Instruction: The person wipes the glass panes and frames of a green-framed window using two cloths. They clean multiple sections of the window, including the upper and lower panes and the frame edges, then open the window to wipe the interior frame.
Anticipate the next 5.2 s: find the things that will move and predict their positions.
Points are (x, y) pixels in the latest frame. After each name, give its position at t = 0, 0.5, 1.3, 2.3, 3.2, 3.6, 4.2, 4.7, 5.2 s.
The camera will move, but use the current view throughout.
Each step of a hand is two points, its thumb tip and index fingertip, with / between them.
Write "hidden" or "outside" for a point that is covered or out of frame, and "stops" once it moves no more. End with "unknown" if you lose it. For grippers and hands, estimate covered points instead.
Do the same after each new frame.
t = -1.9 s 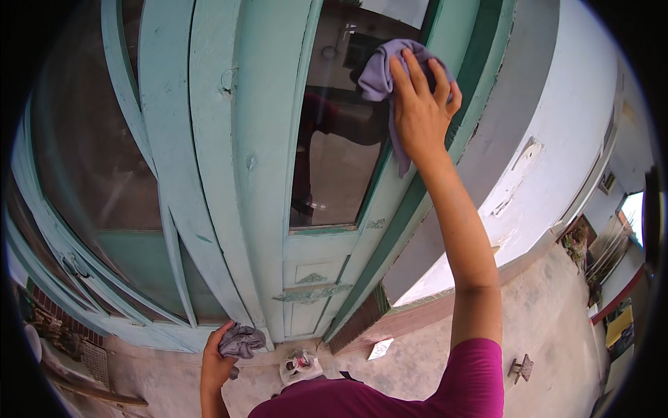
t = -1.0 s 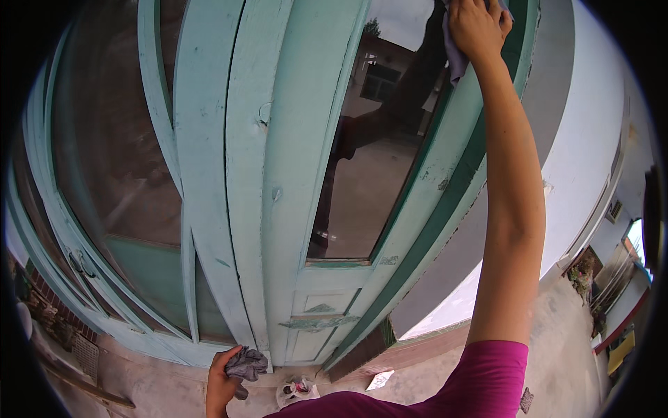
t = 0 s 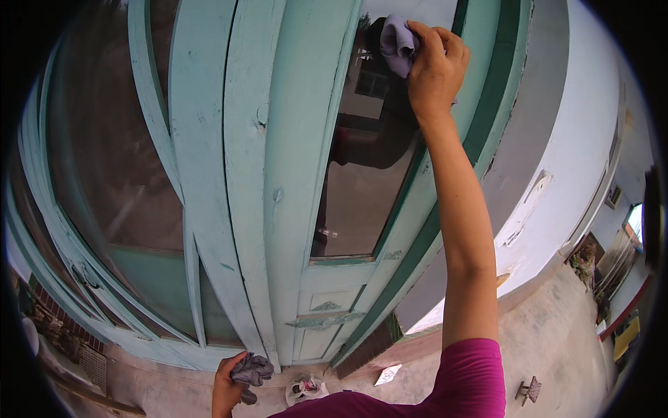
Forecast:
lavender cloth: (399, 44) (321, 241) (342, 204) (362, 23) outside outside outside outside outside
grey towel rag: (252, 372) (250, 371) (250, 373) (240, 299) (258, 288) (252, 291) (255, 286) (253, 283) (250, 290)
left hand: (244, 384)/(245, 354) (238, 384)/(242, 354) (241, 379)/(241, 366) (229, 296)/(211, 256) (251, 300)/(247, 257) (244, 303)/(238, 259) (246, 304)/(238, 265) (243, 303)/(235, 266) (237, 300)/(232, 264)
right hand: (424, 43)/(409, 23) (335, 236)/(318, 234) (355, 209)/(342, 204) (364, 30)/(360, 13) unknown

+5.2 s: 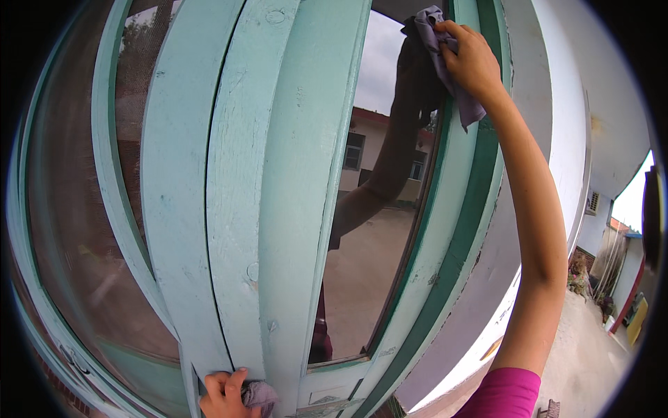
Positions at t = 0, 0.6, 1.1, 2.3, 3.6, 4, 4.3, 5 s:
lavender cloth: (440, 50) (425, 24) (382, 104) (383, 122) (417, 26) (378, 55) (344, 248) (373, 120)
right hand: (446, 43)/(438, 25) (438, 22)/(426, 8) (406, 114)/(378, 99) (407, 140)/(385, 123) outside (396, 45)/(390, 28) (347, 270)/(339, 258) (391, 146)/(374, 122)

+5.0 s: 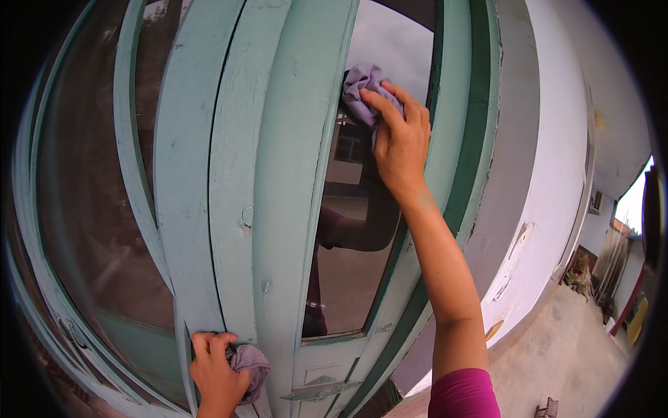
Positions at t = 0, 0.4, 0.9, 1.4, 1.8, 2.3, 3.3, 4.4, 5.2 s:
lavender cloth: (367, 92) (437, 29) (434, 109) (343, 329) (370, 140) (324, 356) (165, 288) (86, 272) (26, 206)
grey towel rag: (248, 370) (251, 365) (247, 372) outside outside outside hidden hidden hidden
left hand: (239, 362)/(230, 341) (238, 363)/(227, 351) (231, 366)/(227, 342) outside/(229, 401) outside outside unknown
right hand: (385, 117)/(367, 93) outside (431, 45)/(426, 28) (358, 338)/(342, 334) (390, 146)/(374, 116) (329, 350)/(316, 338) (173, 297)/(156, 270) (82, 271)/(77, 244) (30, 224)/(24, 203)

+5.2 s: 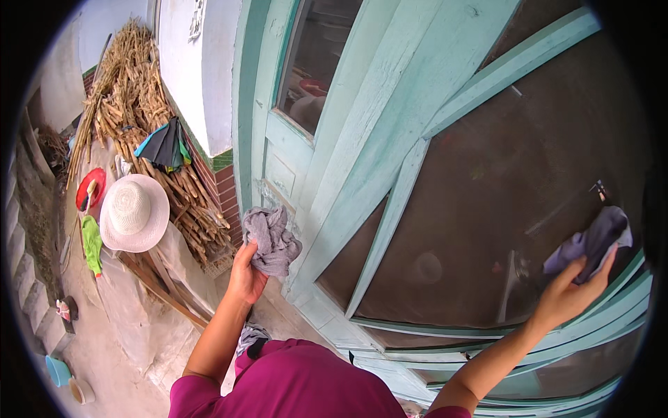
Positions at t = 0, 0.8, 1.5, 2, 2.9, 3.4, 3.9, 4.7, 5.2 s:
lavender cloth: (593, 240) (364, 142) (350, 149) (355, 146) (361, 156) (359, 152) (357, 151) (359, 160) (357, 158)
grey towel rag: (271, 240) (312, 108) outside (307, 113) (280, 131) (351, 44) (310, 154) (297, 104) (284, 100)
left hand: (249, 238)/(263, 227) (302, 123)/(309, 112) unknown
right hand: (573, 257)/(598, 239) (366, 167)/(347, 145) (346, 167)/(332, 152) (350, 164)/(336, 152) (365, 186)/(346, 156) (361, 183)/(345, 155) (361, 175)/(343, 156) (362, 192)/(346, 160) (351, 174)/(343, 163)

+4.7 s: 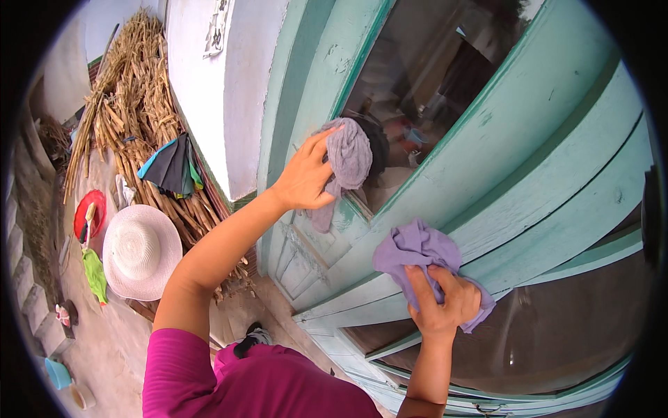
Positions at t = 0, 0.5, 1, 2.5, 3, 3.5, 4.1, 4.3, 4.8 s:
lavender cloth: (422, 261) (420, 259) (418, 261) (419, 262) (418, 260) (379, 281) (391, 287) (413, 265) (406, 270)
grey towel rag: (345, 162) (329, 154) (436, 38) hidden (495, 20) (339, 196) (360, 176) (391, 105) outside
left hand: (335, 184)/(347, 154) (319, 138)/(332, 129) (429, 38)/(438, 13) unknown
right hand: (418, 292)/(411, 267) (410, 273)/(406, 269) (410, 275)/(403, 271) (405, 288)/(411, 276) (408, 271)/(401, 265) (370, 299)/(359, 281) (394, 316)/(400, 253) (411, 293)/(418, 265) (408, 293)/(416, 270)

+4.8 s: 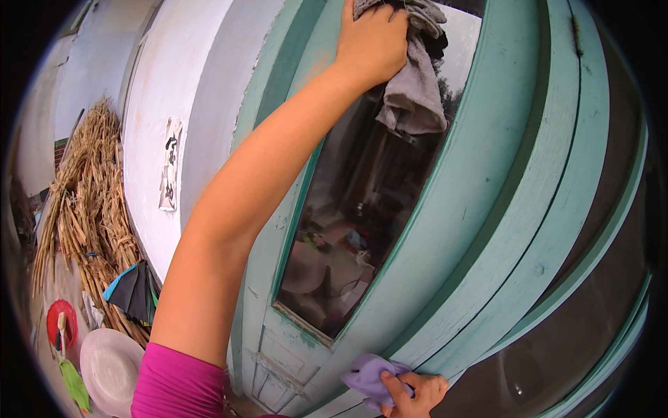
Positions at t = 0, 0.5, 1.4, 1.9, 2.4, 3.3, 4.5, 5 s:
grey towel rag: (413, 68) (306, 269) (458, 7) (429, 54) (380, 190) (428, 77) (463, 9) (403, 173)
left hand: (400, 40)/(401, 23) (300, 273)/(311, 261) outside (459, 5)/outside (379, 175)/(389, 155) (464, 25)/(467, 11) outside (406, 166)/(418, 143)
right hand: (380, 395)/(383, 376) (382, 393)/(382, 373) (374, 395)/(374, 388) (383, 391)/(384, 383) (383, 392)/(380, 382) (379, 394)/(377, 383) (381, 387)/(382, 380) (381, 398)/(380, 387)

